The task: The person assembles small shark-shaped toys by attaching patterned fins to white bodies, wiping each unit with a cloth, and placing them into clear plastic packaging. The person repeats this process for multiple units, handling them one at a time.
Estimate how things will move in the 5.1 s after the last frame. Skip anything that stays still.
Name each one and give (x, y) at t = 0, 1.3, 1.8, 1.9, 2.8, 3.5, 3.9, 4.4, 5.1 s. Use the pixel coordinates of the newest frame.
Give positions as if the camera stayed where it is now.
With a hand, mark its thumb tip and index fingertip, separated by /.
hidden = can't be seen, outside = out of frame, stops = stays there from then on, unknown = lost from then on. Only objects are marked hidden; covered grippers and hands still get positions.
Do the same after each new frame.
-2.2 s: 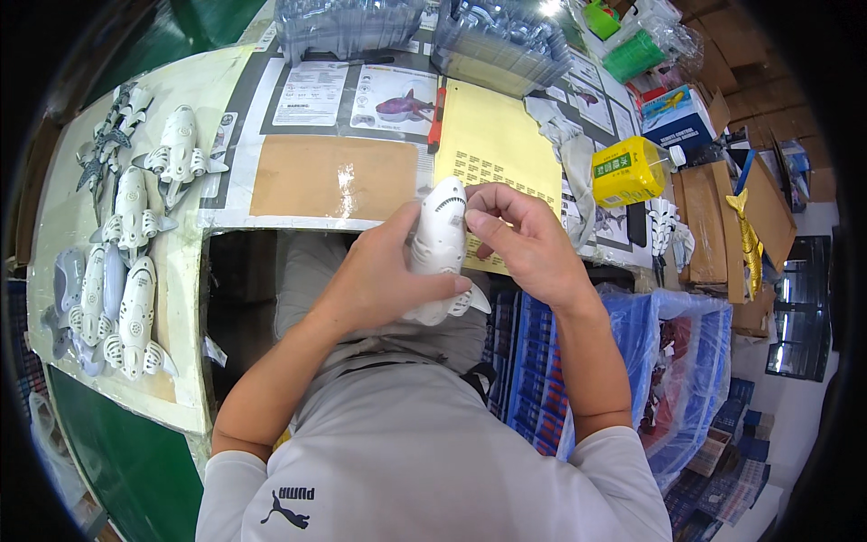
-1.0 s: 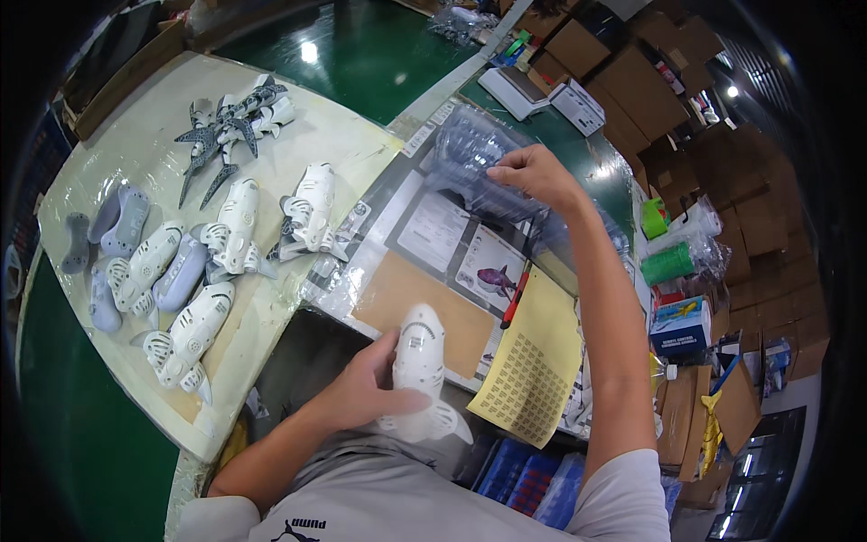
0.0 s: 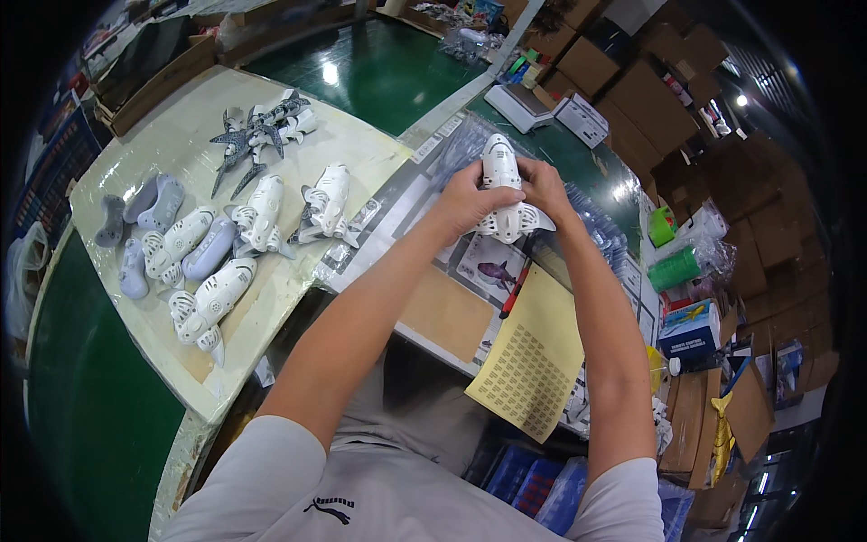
white and gray toy shark body: (501, 187) (352, 355) (288, 298) (288, 276) (376, 306) (367, 342) (393, 377) (398, 391) (431, 238)
patterned toy shark tail: (297, 127) (296, 126) (501, 157) (443, 280) (462, 358) (479, 295) (477, 356) (500, 381) (475, 237)
clear plastic packaging tray: (474, 169) (440, 243) stops
left hand: (517, 195)/(509, 173) (348, 378)/(364, 318) (248, 291)/(295, 265) (243, 276)/(293, 251) (358, 319)/(366, 273) (390, 394)/(403, 283) (406, 412)/(429, 336) (398, 389)/(423, 338) (475, 341)/(467, 306)
right hand: (507, 174)/(510, 170) (312, 111)/(320, 112) (503, 155)/(521, 121) (442, 287)/(469, 228) (444, 368)/(452, 335) (575, 389)/(572, 373) (486, 372)/(489, 338) (500, 380)/(470, 360) (474, 257)/(483, 225)

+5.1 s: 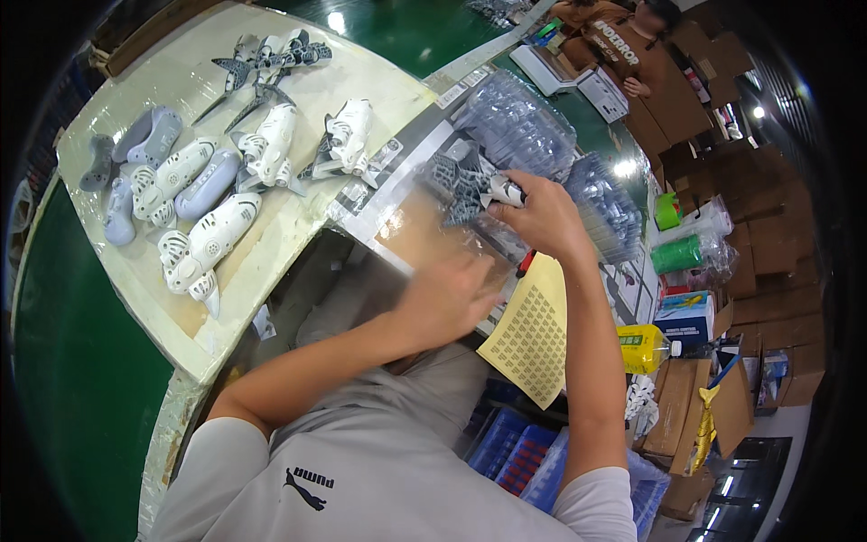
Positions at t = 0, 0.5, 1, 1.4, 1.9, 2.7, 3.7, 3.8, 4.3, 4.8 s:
white and gray toy shark body: (454, 187) (466, 196) (481, 207) stops
patterned toy shark tail: (501, 191) (508, 221) (530, 241) stops
clear plastic packaging tray: (440, 210) (472, 249) (471, 233) (496, 232) stops
clear plastic packaging lid: hidden hidden (610, 196) (611, 198) (611, 201) (494, 202) (511, 213) stops
white remote controller: (209, 184) (209, 184) (209, 184) (209, 184) (209, 184) (209, 184) (336, 215) (390, 248) (439, 288) (436, 299)
left hand: (494, 299)/(487, 262) (492, 231)/(511, 195) (446, 224)/(464, 200) (561, 238)/(576, 232) (566, 230)/(568, 229) (486, 157)/(466, 140) (300, 178)/(369, 196) (361, 207)/(424, 230) (432, 257)/(474, 280) (434, 269)/(464, 295)
right hand: (499, 211)/(510, 180) (500, 235)/(508, 210) (577, 223)/(588, 217) (593, 209)/(595, 221) (610, 216)/(610, 218) (539, 179)/(529, 198) (456, 220)/(438, 208) (460, 221)/(438, 208) (516, 276)/(480, 263) (517, 291)/(482, 293)

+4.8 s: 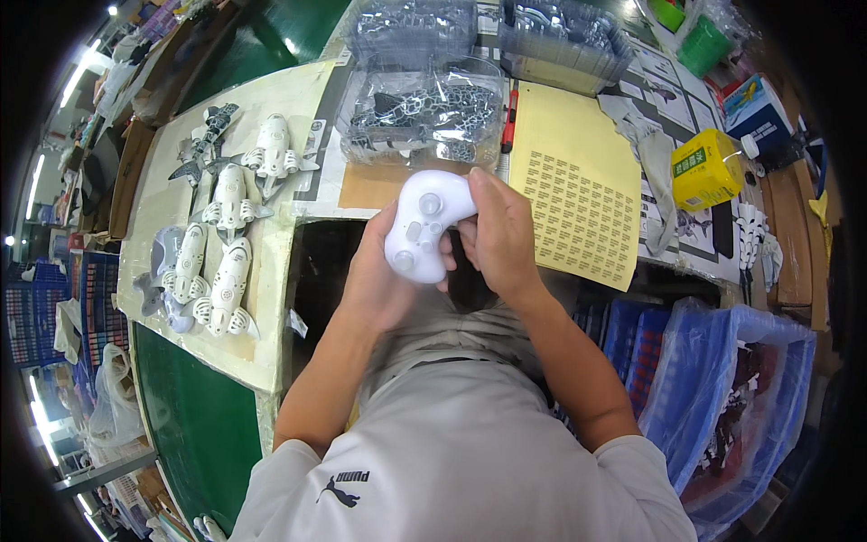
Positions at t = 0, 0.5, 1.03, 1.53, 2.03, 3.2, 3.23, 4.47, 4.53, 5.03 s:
white and gray toy shark body: (406, 115) (406, 115) (406, 115) (406, 115) (405, 116) (183, 61) stops
clear plastic packaging tray: (423, 133) (423, 133) (423, 133) (423, 133) (433, 132) (193, 54) stops
clear plastic packaging lid: (427, 106) (427, 106) (427, 106) (427, 106) (428, 103) (185, 52) stops
white remote controller: (424, 225) (440, 235) (451, 229) (490, 149) (476, 98) (216, 23) (216, 23) (216, 23) hidden hidden
white and gray toy shark body: (213, 530) (213, 530) (213, 530) (213, 530) (213, 530) (213, 530) (213, 530) (169, 400) (171, 399) (158, 391)
white remote controller: (175, 527) (175, 527) (175, 527) (175, 527) (175, 527) (175, 527) (175, 527) (157, 395) (158, 391) (154, 379)
clear plastic packaging tray: hidden hidden hidden hidden (400, 15) (395, 24) (395, 24) outside outside (444, 71)
left hand: (390, 202)/(442, 206) (453, 279)/(416, 185) (453, 279)/(417, 181) (354, 177)/(370, 174) (373, 91)/(372, 99) (216, 55)/(207, 76) (185, 92)/(176, 110) (186, 400)/(179, 400) (187, 403)/(176, 404) (185, 390)/(176, 387)
right hand: (483, 170)/(452, 194) (491, 202)/(462, 184) (518, 193)/(484, 168) (518, 116)/(534, 85) (462, 87)/(502, 56) (437, 30)/(452, 25) (438, 28)/(447, 24) outside outside (463, 41)/(472, 56)

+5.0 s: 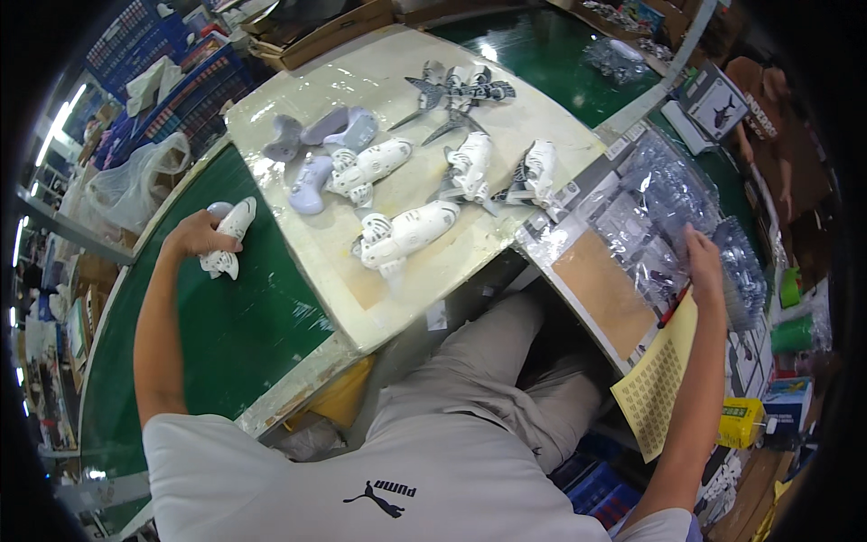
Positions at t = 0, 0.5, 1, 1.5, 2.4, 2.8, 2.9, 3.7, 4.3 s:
white and gray toy shark body: (229, 237) (322, 228) (495, 346) (598, 384) (609, 383) stops
white remote controller: (218, 214) (276, 225) (343, 238) stops
clear plastic packaging tray: (657, 230) (633, 250) stops
left hand: (233, 251)/(222, 237) (277, 237)/(286, 214) (491, 337)/(495, 292) (620, 421)/(638, 366) (631, 412)/(641, 372) (626, 411)/(638, 371) (628, 411)/(638, 372) (628, 412)/(634, 372) (622, 416)/(639, 374)
right hand: (686, 226)/(678, 238) (700, 352)/(696, 350) (674, 370)/(673, 368) (672, 374)/(676, 374) (674, 373)/(672, 374) (679, 370)/(675, 374) (680, 371)/(679, 372) (676, 369)/(674, 375) (677, 383)/(668, 384)

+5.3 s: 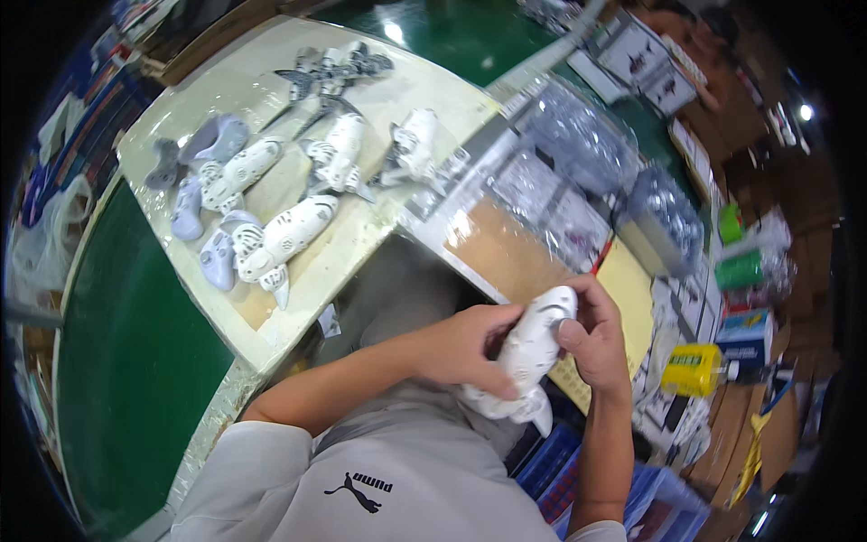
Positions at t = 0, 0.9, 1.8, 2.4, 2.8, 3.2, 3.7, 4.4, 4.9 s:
white and gray toy shark body: (528, 355) (400, 289) (435, 328) (449, 257) (463, 268) (474, 278) (473, 262) (468, 288) (358, 288)
patterned toy shark tail: (359, 64) (371, 66) (539, 334) (571, 376) (563, 367) (566, 355) (585, 365) (587, 385) (431, 157)
left hand: (515, 396)/(543, 337) (391, 320)/(406, 259) (406, 341)/(460, 290) (426, 233)/(467, 221) (460, 281)/(475, 233) (491, 315)/(475, 233) (467, 261)/(483, 235) (462, 314)/(459, 240) (398, 307)/(417, 238)
right hand: (555, 319)/(553, 289) (398, 26)/(398, 35) (526, 312)/(536, 262) (526, 379)/(560, 317) (519, 371)/(534, 326) (520, 347)/(544, 321) (549, 364)/(554, 331) (541, 369)/(554, 337) (669, 349)/(651, 324)

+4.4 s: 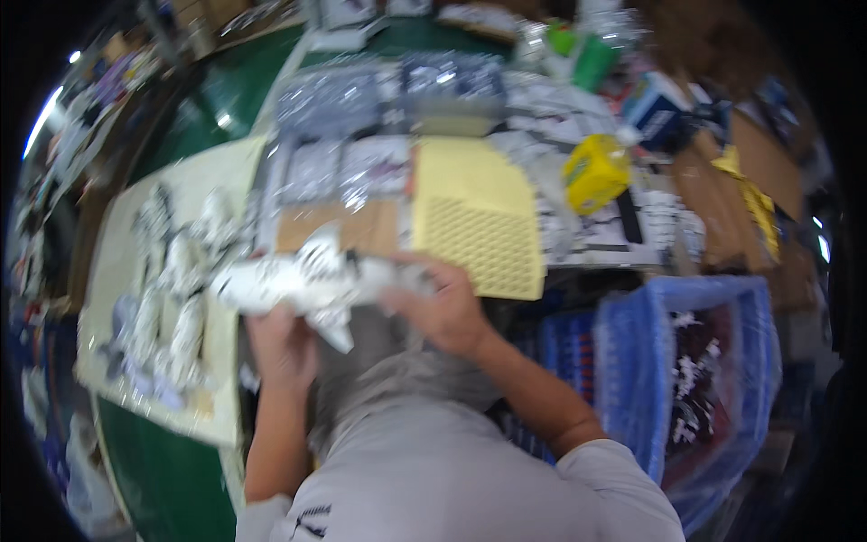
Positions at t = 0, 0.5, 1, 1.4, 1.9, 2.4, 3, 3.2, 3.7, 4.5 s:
white and gray toy shark body: (291, 285) (221, 342) (323, 320) (329, 321) (394, 185) (330, 196) (328, 191) (320, 185) (311, 181) (311, 181)
clear plastic packaging tray: (336, 176) (336, 176) (336, 176) (336, 176) (336, 176) (341, 214) (351, 214) (343, 209) (348, 215) (348, 215)
patterned toy shark tail: (396, 280) (178, 237) (373, 258) (379, 240) (371, 259) (318, 172) (361, 186) (366, 176) stops
clear plastic packaging lid: hidden hidden hidden hidden hidden hidden (446, 76) (446, 76) (447, 75) (314, 158)
left hand: (274, 308)/(264, 259) (230, 335)/(241, 281) (335, 375)/(332, 261) (347, 336)/(363, 264) (338, 224)/(313, 199) (331, 237)/(301, 220) (296, 236)/(298, 210) (306, 212)/(306, 176) (429, 140)/(447, 122) (272, 156)/(280, 134)
right hand: (380, 297)/(383, 263) (457, 180)/(435, 178) (372, 297)/(360, 236) (408, 261)/(397, 244) (387, 227)/(389, 174) (360, 179)/(343, 163) (383, 191)/(388, 171) (431, 104)/(438, 95) (451, 95)/(459, 98) (375, 97)/(379, 123)

